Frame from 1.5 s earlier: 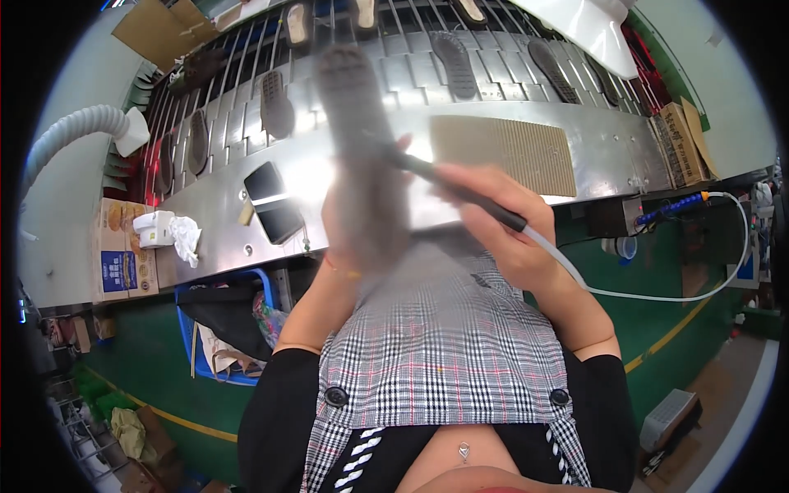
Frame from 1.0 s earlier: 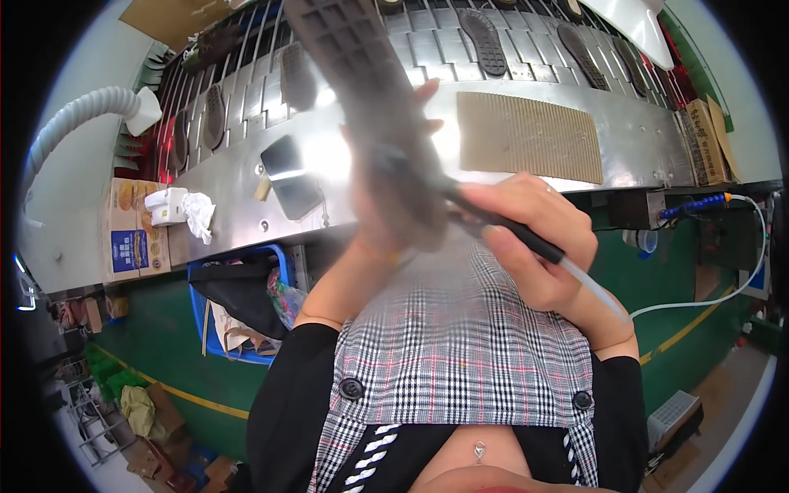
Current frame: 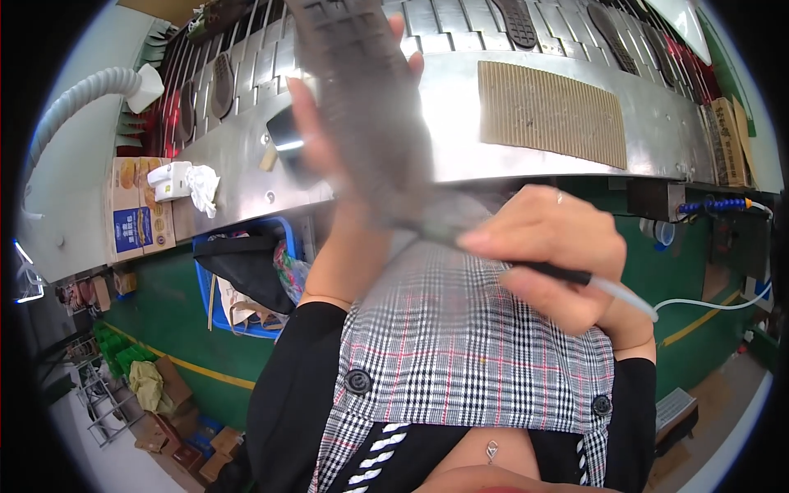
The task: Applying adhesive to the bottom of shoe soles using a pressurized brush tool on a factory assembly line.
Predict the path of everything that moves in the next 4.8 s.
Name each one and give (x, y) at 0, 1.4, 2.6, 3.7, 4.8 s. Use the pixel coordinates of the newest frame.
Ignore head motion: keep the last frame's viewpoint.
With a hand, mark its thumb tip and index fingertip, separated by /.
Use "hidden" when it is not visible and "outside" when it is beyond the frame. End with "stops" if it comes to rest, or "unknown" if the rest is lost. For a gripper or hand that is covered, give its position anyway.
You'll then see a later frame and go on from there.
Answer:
dark brown shoe sole: (366, 92) (423, 122) (414, 120) (403, 64) (354, 80)
black adhesive brush with hose: (487, 249) (527, 191) (598, 154) (506, 203) (493, 249)
left hand: (285, 84)/(345, 15) (362, 72)/(453, 73) (374, 143)/(417, 80) (390, 90)/(429, 39) (304, 77)/(344, 21)
right hand: (514, 273)/(478, 228) (553, 252)/(528, 229) (642, 216)/(610, 151) (509, 218)/(500, 170) (504, 263)/(484, 227)

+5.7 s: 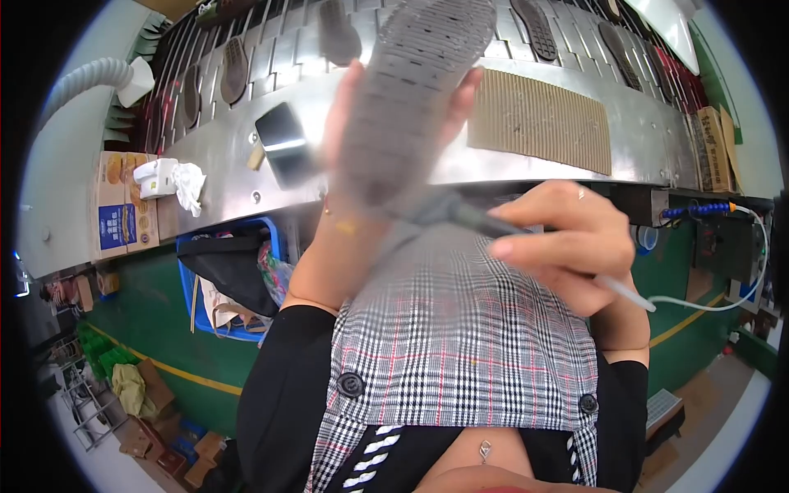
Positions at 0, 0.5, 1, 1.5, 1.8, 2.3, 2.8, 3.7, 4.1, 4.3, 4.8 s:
dark brown shoe sole: (404, 99) (438, 126) (455, 130) (461, 122) (465, 118) (440, 97) (444, 109) (506, 22) stops
dark brown shoe sole: (338, 33) (338, 33) (338, 33) (338, 33) (338, 33) (338, 33) (338, 33) (362, 23) (368, 97) (413, 96) (411, 60)
black adhesive brush with hose: (505, 232) (528, 226) (556, 198) (579, 174) (593, 161) (598, 154) (556, 118) (555, 120) (547, 110) (536, 114) (513, 194)
left hand: (361, 65)/(436, 40) (363, 71)/(468, 74) (347, 75)/(472, 80) unknown
right hand: (525, 286)/(504, 276) (557, 274)/(534, 259) (578, 257)/(561, 230) (585, 235)/(570, 205) (595, 216)/(585, 190) (607, 184)/(597, 164) (545, 139)/(545, 123) (546, 146)/(546, 124) (545, 138)/(549, 111) (543, 135)/(534, 101) (513, 231)/(514, 174)

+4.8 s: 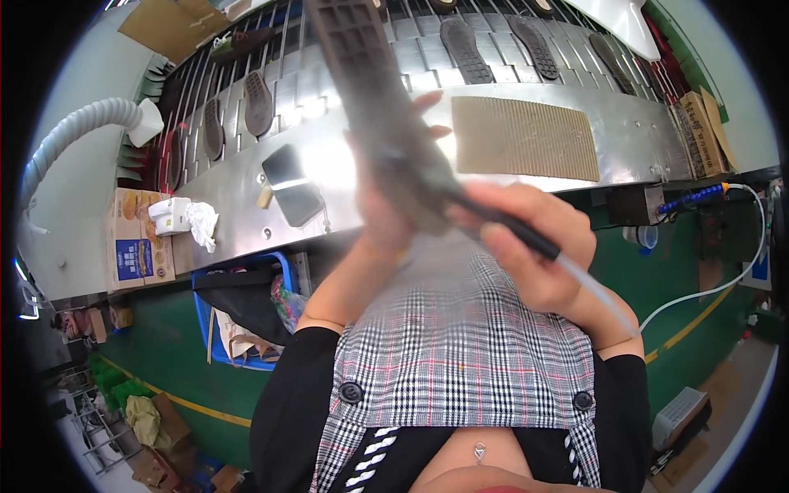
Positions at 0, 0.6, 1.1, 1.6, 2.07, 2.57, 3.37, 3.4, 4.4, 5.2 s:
dark brown shoe sole: (380, 105) (345, 122) (342, 130) (360, 132) (388, 142) (403, 164) (407, 174) (404, 174) (452, 183) (442, 135)
black adhesive brush with hose: (475, 207) (458, 241) (463, 227) (460, 227) (479, 237) (504, 240) (558, 202) (562, 196) (498, 163) (512, 160)
left hand: (333, 135)/(390, 87) (282, 146)/(329, 83) (280, 136)/(326, 78) (301, 117)/(355, 71) (343, 107)/(407, 84) (355, 115)/(425, 110) (382, 177)/(416, 139) (390, 186)/(415, 141) (442, 184)/(469, 174) (408, 134)/(463, 114)
right hand: (480, 240)/(472, 190) (480, 272)/(457, 235) (485, 250)/(465, 214) (492, 259)/(467, 229) (513, 275)/(486, 242) (533, 268)/(504, 244) (596, 258)/(569, 215) (607, 252)/(578, 205) (549, 162)/(517, 157) (546, 166)/(521, 145)

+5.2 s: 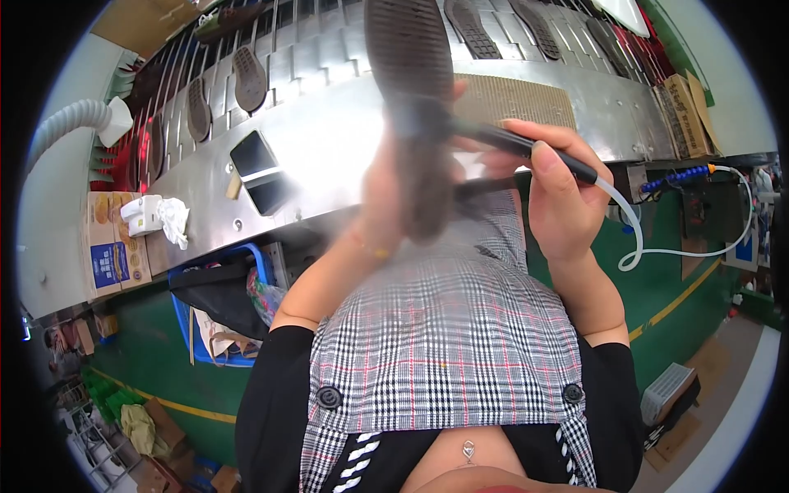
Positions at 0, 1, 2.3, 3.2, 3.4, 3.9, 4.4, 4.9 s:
dark brown shoe sole: (417, 111) (370, 98) (341, 107) (380, 136) (387, 140) (392, 145) (396, 147) (388, 145)
black adhesive brush with hose: (499, 139) (493, 198) (447, 260) (492, 235) (490, 261) (506, 233) (526, 212) (546, 164)
left hand: (379, 111)/(442, 88) (330, 97)/(390, 61) (300, 88)/(349, 52) (321, 93)/(418, 80) (316, 98)/(414, 88) (299, 102)/(411, 85) (288, 110)/(408, 91) (295, 114)/(402, 106)
right hand: (540, 147)/(509, 122) (502, 210)/(489, 172) (465, 282)/(435, 257) (514, 272)/(489, 257) (522, 291)/(496, 277) (542, 269)/(517, 248) (560, 247)/(540, 228) (579, 205)/(558, 172)

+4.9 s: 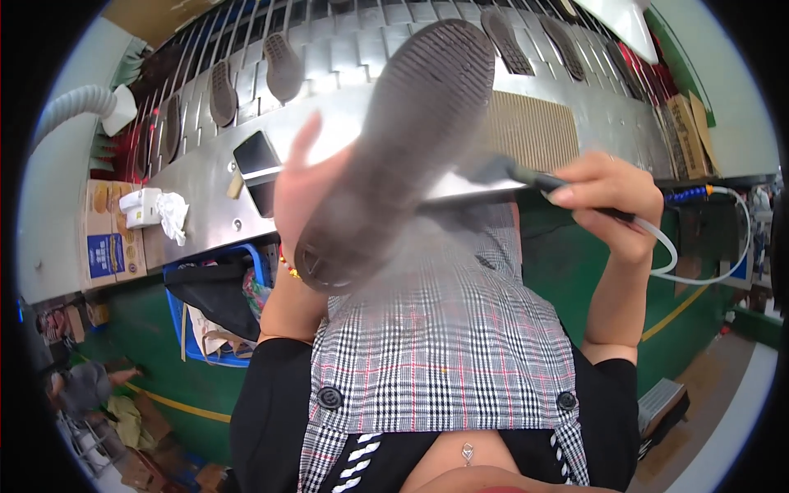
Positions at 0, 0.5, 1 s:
dark brown shoe sole: (397, 157) (428, 112) (419, 107)
black adhesive brush with hose: (549, 185) (509, 137) (474, 120)
left hand: (307, 119)/(412, 118) (454, 216)/(425, 103) (452, 200)/(411, 102)
right hand: (577, 225)/(560, 193) (462, 208)/(469, 199) (422, 236)/(439, 181)

